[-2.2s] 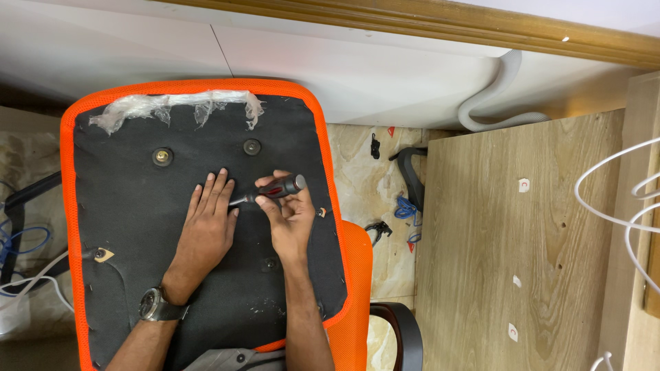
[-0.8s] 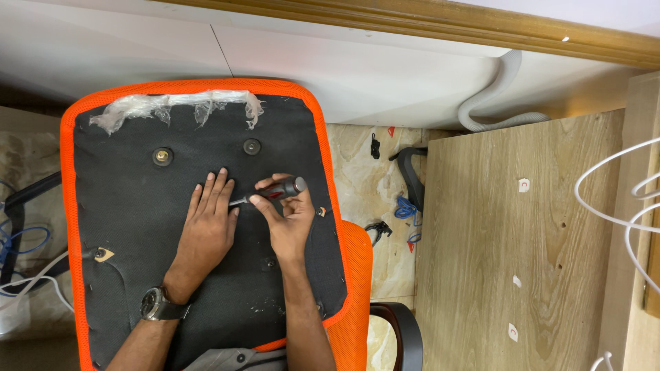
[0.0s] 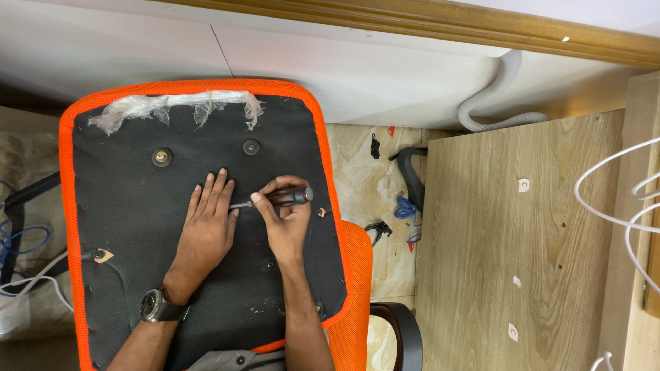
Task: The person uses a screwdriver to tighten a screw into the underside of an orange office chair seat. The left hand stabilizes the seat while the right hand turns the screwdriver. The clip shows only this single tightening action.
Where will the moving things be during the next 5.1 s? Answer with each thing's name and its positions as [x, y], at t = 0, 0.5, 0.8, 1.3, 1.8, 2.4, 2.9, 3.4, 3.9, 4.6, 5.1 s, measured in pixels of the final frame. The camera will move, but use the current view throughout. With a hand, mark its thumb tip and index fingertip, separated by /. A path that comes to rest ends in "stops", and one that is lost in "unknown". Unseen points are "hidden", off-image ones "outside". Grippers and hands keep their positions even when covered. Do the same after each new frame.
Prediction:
black and red screwdriver: [276, 199] [270, 191] [271, 186] [275, 194] [277, 196] [275, 193] [278, 196] [276, 194] [272, 187] [275, 188] [277, 195]

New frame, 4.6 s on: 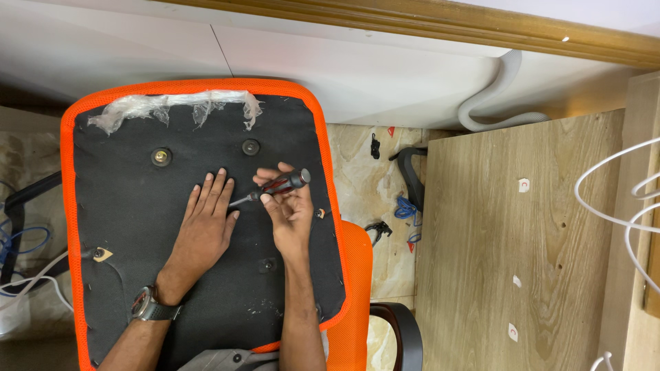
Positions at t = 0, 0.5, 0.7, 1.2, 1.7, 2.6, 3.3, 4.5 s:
right hand: [261, 199]/[279, 171] [257, 196]/[277, 173] [259, 198]/[275, 172] [260, 194]/[280, 172] [262, 199]/[276, 172] [244, 202]/[263, 182] [249, 201]/[267, 175] [254, 201]/[270, 173]

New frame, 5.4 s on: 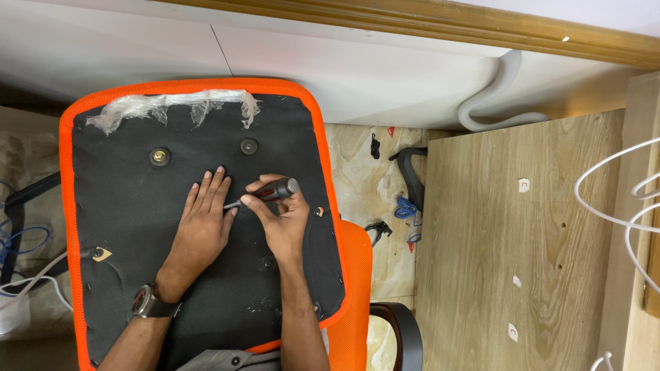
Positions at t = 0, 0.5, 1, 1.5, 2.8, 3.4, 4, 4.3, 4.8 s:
right hand: [245, 197]/[262, 176] [249, 196]/[269, 172] [250, 204]/[274, 174] [247, 206]/[269, 177] [256, 203]/[272, 174] [255, 198]/[280, 172] [251, 197]/[274, 173] [252, 200]/[272, 172] [250, 200]/[282, 174]

